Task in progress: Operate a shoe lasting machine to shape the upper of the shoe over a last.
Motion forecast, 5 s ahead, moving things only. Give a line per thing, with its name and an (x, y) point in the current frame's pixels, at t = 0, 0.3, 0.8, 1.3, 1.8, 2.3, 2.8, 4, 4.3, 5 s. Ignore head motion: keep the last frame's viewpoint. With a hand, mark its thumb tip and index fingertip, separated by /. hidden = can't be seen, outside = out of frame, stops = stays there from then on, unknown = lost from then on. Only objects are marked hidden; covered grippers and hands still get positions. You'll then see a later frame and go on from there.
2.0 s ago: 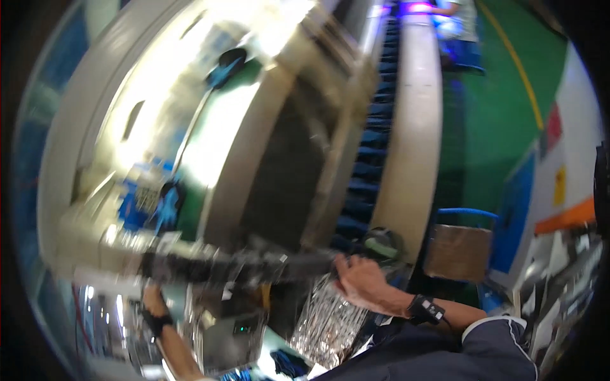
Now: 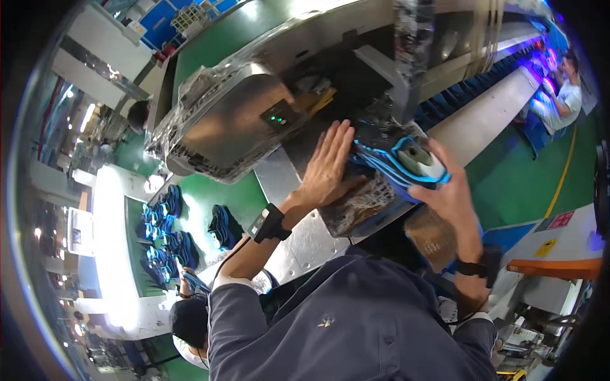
black and blue sneaker: (400, 162) (356, 152) (348, 146) (466, 310) hidden hidden outside outside hidden hidden
black and blue sneaker: hidden hidden hidden (490, 380) (490, 380) (491, 376) (466, 316) (277, 215) (259, 182) (246, 155)
black and blue sneaker: outside outside outside outside outside outside outside outside outside (241, 4)
left hand: (361, 180)/(351, 126) (363, 183)/(355, 131) (362, 183)/(356, 138) (424, 295)/(441, 250) outside/(488, 376) (492, 376)/(495, 370) (476, 349)/(480, 336) (255, 227)/(252, 224) (232, 184)/(232, 190) (292, 218)/(296, 220)
right hand: (409, 189)/(427, 138) (394, 157)/(388, 119) (403, 155)/(400, 117) (441, 311)/(480, 295) outside outside (497, 373)/outside (486, 250)/(492, 243) (300, 18)/(301, 4) (195, 25)/(191, 11)

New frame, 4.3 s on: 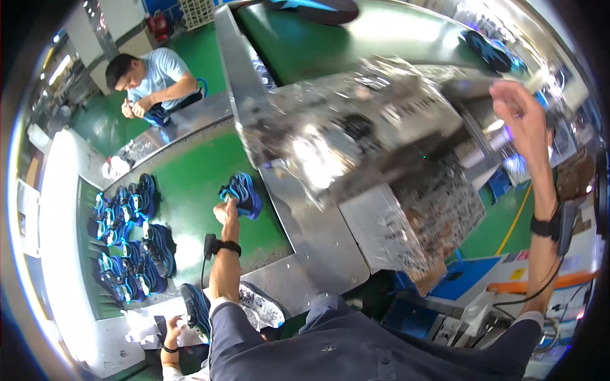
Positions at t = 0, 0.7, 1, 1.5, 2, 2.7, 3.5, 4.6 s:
black and blue sneaker: (242, 194) (224, 157) stops
black and blue sneaker: (315, 9) outside outside (511, 308) outside outside outside hidden
black and blue sneaker: hidden hidden hidden hidden outside outside (474, 341) (227, 244)
left hand: (235, 199)/(232, 205) (323, 253)/(324, 254) (383, 214)/(404, 235) (506, 294)/(500, 309) outside (481, 378)/(478, 377) (447, 334)/(442, 325) (230, 258)/(222, 256)
right hand: (498, 106)/(497, 89) outside (472, 16)/outside (519, 323)/(548, 312) outside unknown

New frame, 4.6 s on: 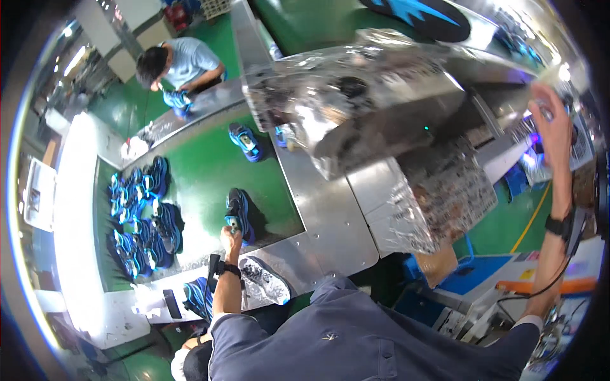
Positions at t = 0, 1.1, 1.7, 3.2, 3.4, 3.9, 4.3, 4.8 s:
black and blue sneaker: (238, 214) hidden hidden hidden hidden (194, 251) stops
black and blue sneaker: (417, 14) (531, 270) outside (473, 378) outside outside outside hidden
black and blue sneaker: hidden hidden outside (501, 345) (480, 337) (413, 327) (288, 232) (236, 199)
left hand: (240, 229)/(232, 227) (469, 223)/(484, 241) outside (480, 319)/(483, 311) (450, 319)/(450, 309) (380, 315)/(378, 309) (273, 234)/(266, 231) (244, 219)/(235, 221)
right hand: (532, 106)/(535, 88) (530, 259)/(565, 254) outside (475, 376)/outside (475, 376)/(479, 380) (435, 333)/(440, 329) (509, 266)/(511, 261) outside

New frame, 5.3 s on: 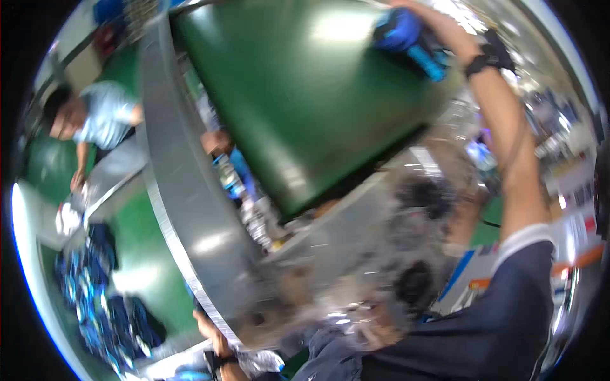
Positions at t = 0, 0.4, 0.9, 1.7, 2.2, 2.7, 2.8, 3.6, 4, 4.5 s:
black and blue sneaker: (410, 40) (498, 82) (508, 322) outside outside (466, 368) (469, 369) (477, 372) hidden hidden
black and blue sneaker: hidden hidden hidden outside (472, 374) (463, 344) (460, 343) (337, 348) (227, 301) (216, 295)
black and blue sneaker: hidden hidden (316, 20) (316, 20) (316, 20) (316, 20) (316, 20) (316, 20) (316, 20) (359, 37)
left hand: (207, 310)/(203, 309) (292, 315)/(284, 309) (500, 336)/(503, 313) outside/(466, 375) (471, 367)/(470, 366) (468, 352)/(468, 345) (464, 352)/(464, 345) (334, 357)/(328, 354) (229, 313)/(223, 315) (231, 312)/(222, 316)
right hand: (413, 18)/(397, 10) (507, 51)/(517, 19) (515, 327)/(539, 314) outside outside (470, 366)/(471, 373) (471, 366)/(474, 372) (439, 341)/(441, 338) (523, 248)/(531, 236) (328, 47)/(296, 1)

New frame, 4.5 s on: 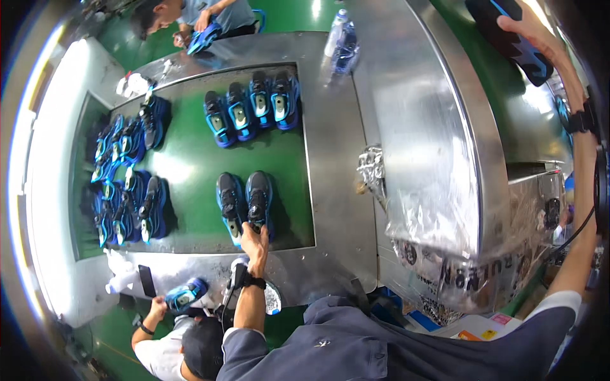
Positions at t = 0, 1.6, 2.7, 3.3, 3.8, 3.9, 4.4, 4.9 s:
black and blue sneaker: hidden outside outside (413, 363) (349, 315) (338, 292) (298, 131) hidden
black and blue sneaker: (258, 203) hidden hidden (245, 203) stops
black and blue sneaker: (510, 40) outside outside outside outside outside hidden hidden
left hand: (263, 227)/(251, 227) outside outside (394, 354)/(389, 340) (331, 305)/(326, 298) (322, 283)/(315, 276) (302, 144)/(298, 132) (443, 345)/(443, 320)
right hand: (504, 29)/outside outside outside (411, 379)/(415, 378) (403, 359)/(408, 358) (405, 358)/(409, 356) (466, 325)/(472, 320) (455, 319)/(462, 317)

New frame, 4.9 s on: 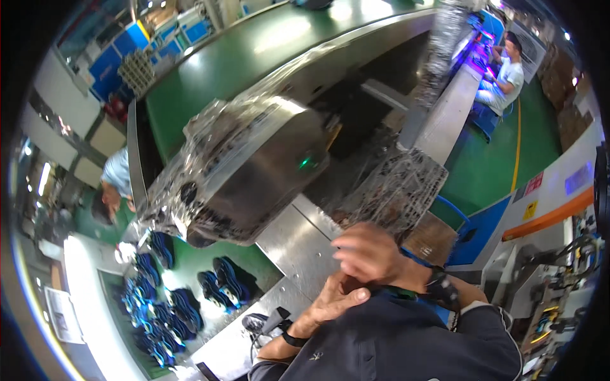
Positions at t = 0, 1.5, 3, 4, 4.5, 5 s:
black and blue sneaker: hidden hidden hidden (541, 345) (532, 330) (538, 322)
black and blue sneaker: (313, 3) (313, 3) (410, 171) (512, 377) hidden (529, 330)
left hand: (364, 285)/(370, 261) (244, 26)/(230, 8) (375, 208)/(347, 175) (526, 334)/(524, 325) (526, 327)/(528, 320) (513, 308)/(512, 300)
right hand: (354, 253)/(354, 247) (414, 176)/(418, 168) (414, 181)/(406, 147) outside unknown

